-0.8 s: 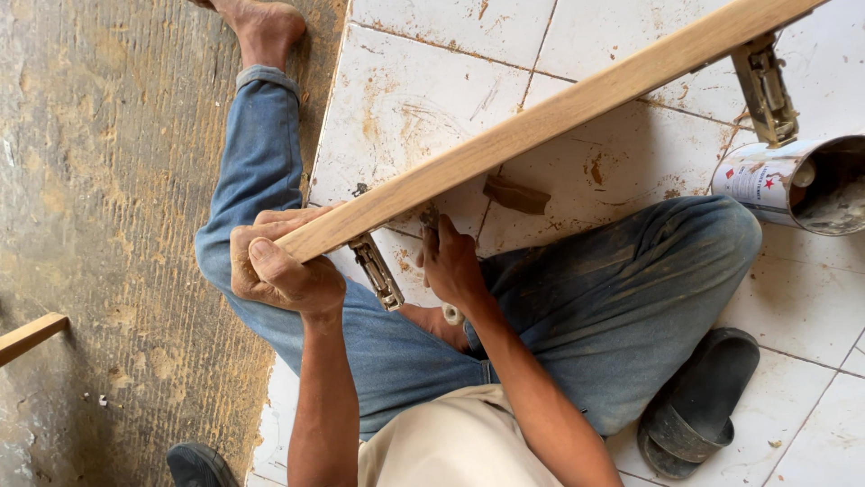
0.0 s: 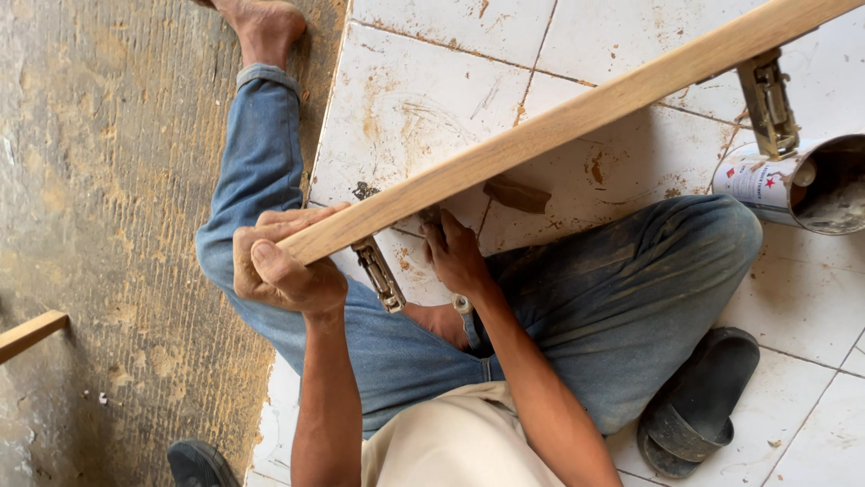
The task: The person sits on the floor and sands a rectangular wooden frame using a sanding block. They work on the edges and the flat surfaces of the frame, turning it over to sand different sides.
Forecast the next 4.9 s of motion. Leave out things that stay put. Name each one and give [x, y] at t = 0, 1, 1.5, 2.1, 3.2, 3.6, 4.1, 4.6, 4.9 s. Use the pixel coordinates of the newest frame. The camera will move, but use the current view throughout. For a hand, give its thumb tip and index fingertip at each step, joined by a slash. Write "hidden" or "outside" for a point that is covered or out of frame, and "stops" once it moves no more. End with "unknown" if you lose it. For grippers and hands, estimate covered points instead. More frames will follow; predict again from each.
wooden frame with metal hinges: [568, 124] [561, 118] [568, 113] [567, 95] [567, 108] [557, 99] [554, 92] [554, 85] [560, 90]
small paintbrush with pale handle: [443, 252] [486, 248] [630, 168] [542, 187] [646, 137] [631, 138] [688, 111] [645, 127] [653, 126]
left hand: [259, 258]/[302, 248] [256, 246]/[296, 240] [284, 206]/[311, 216] [317, 184]/[324, 211] [286, 206]/[325, 223] [286, 204]/[324, 224] [273, 164]/[307, 195] stops
right hand: [426, 234]/[420, 241] [483, 236]/[475, 228] [637, 145]/[623, 153] [549, 210]/[530, 167] [632, 163]/[633, 116] [628, 162]/[634, 118] [671, 144]/[676, 124] [640, 146]/[643, 128] [644, 151]/[652, 120]

